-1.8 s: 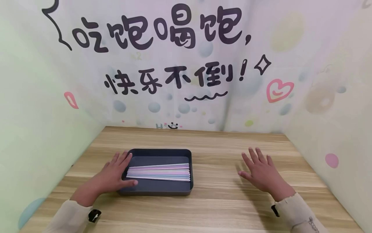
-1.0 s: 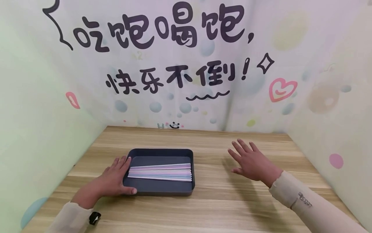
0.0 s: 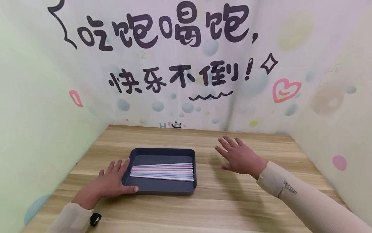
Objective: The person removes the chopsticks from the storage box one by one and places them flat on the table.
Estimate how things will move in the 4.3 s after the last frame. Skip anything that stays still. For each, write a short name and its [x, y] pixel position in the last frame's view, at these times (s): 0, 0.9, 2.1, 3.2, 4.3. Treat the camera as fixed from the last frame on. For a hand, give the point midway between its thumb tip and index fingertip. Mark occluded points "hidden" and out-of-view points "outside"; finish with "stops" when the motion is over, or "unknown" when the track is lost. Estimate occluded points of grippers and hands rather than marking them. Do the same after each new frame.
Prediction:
right hand: [218, 157] [201, 157] [174, 161] [165, 158] [164, 162]

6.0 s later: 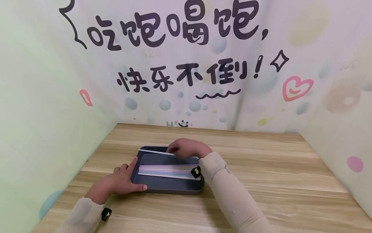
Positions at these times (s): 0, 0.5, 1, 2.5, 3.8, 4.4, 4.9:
pale green chopstick: [171, 154] [180, 153] [200, 154] [235, 157] [243, 178] [244, 187] [246, 190]
right hand: [171, 154] [183, 154] [202, 155] [235, 156] [245, 177] [246, 187] [247, 190]

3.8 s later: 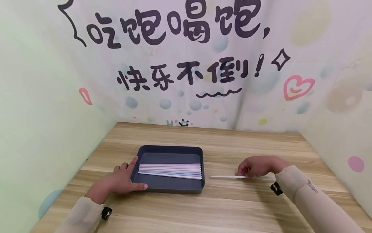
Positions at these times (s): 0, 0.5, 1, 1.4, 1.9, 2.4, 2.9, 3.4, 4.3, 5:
pale green chopstick: [244, 177] [246, 186] [248, 190] stops
right hand: [245, 177] [246, 186] [247, 190] [248, 190] [248, 189] [249, 187] [239, 176] [217, 167] [193, 157] [177, 159]

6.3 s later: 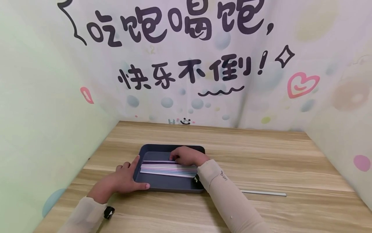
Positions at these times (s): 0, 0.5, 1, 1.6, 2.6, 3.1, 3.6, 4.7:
purple chopstick: [172, 162] [172, 162] [171, 158] [174, 152] [210, 156] [231, 162] [243, 170] [249, 186]
right hand: [172, 161] [172, 161] [171, 158] [174, 152] [211, 157] [232, 163] [246, 171] [250, 184]

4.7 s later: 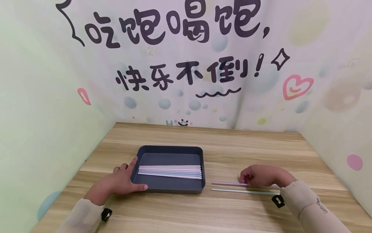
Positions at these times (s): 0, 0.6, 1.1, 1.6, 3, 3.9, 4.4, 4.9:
purple chopstick: [246, 185] [247, 185] [248, 186] [261, 187] stops
right hand: [247, 184] [248, 184] [248, 184] [245, 179] [181, 158] [169, 164] stops

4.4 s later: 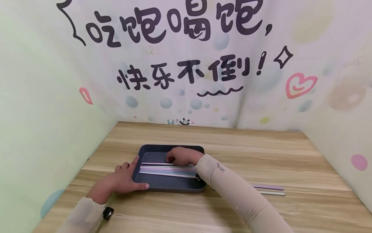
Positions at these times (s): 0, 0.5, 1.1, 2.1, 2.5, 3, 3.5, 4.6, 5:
pink chopstick: [171, 164] [171, 163] [171, 164] [166, 158] [172, 158] [191, 153] [211, 151] [244, 172] [247, 180]
right hand: [170, 163] [170, 163] [170, 163] [167, 157] [172, 157] [190, 153] [210, 151] [245, 172] [246, 179]

